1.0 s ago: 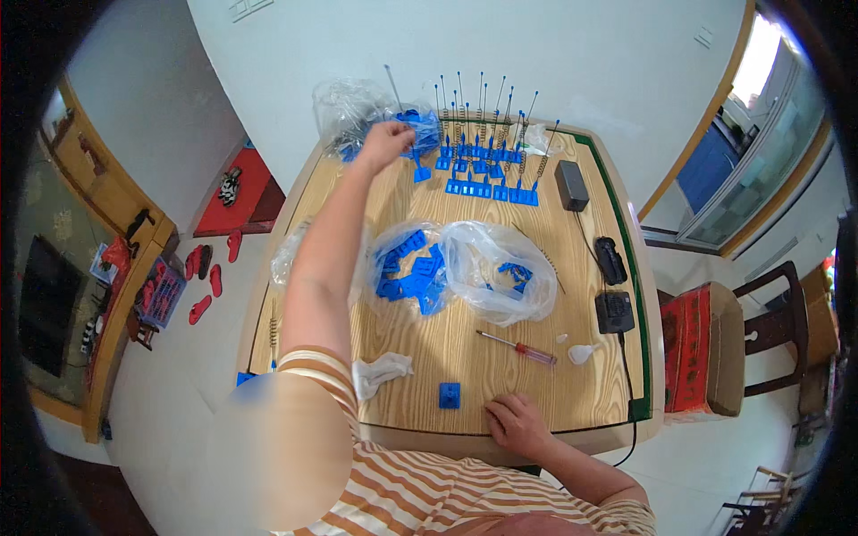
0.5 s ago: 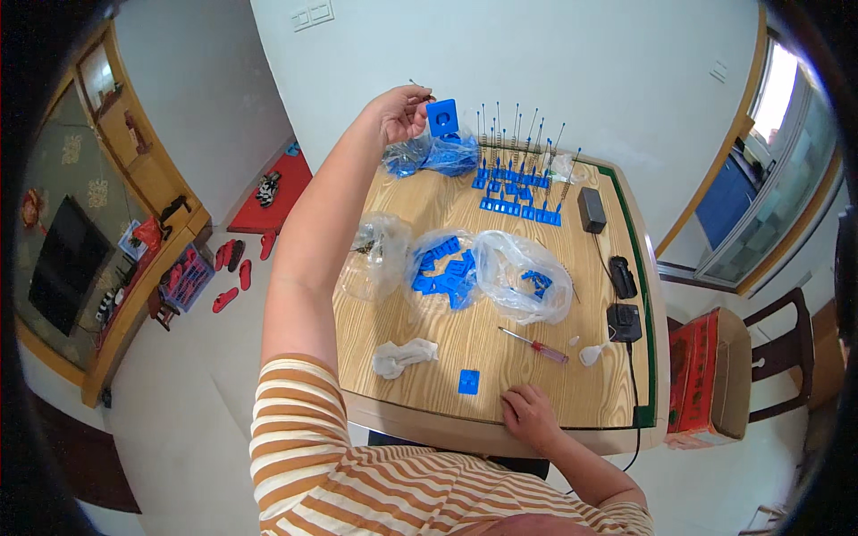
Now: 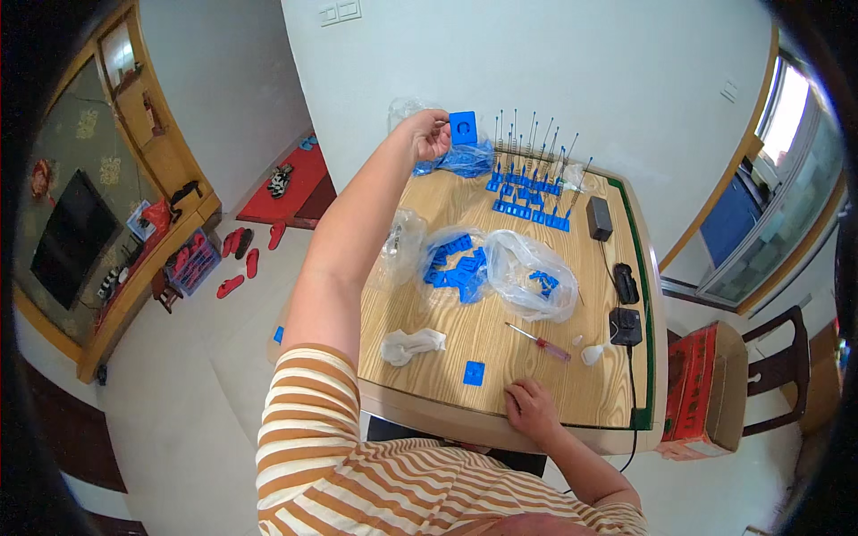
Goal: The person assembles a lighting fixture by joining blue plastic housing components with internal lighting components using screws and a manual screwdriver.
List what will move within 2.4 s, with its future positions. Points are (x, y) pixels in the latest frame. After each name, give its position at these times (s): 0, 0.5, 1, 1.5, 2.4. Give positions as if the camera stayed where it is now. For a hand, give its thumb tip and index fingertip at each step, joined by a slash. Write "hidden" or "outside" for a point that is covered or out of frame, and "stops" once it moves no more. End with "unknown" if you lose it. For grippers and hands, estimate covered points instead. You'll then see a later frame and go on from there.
blue base with spring rod: (461, 127) (458, 133) (458, 142) (459, 170) (487, 188)
left hand: (449, 115)/(449, 121) (449, 123)/(451, 129) (454, 134)/(454, 134) (461, 156)/(462, 161) (488, 181)/(484, 175)

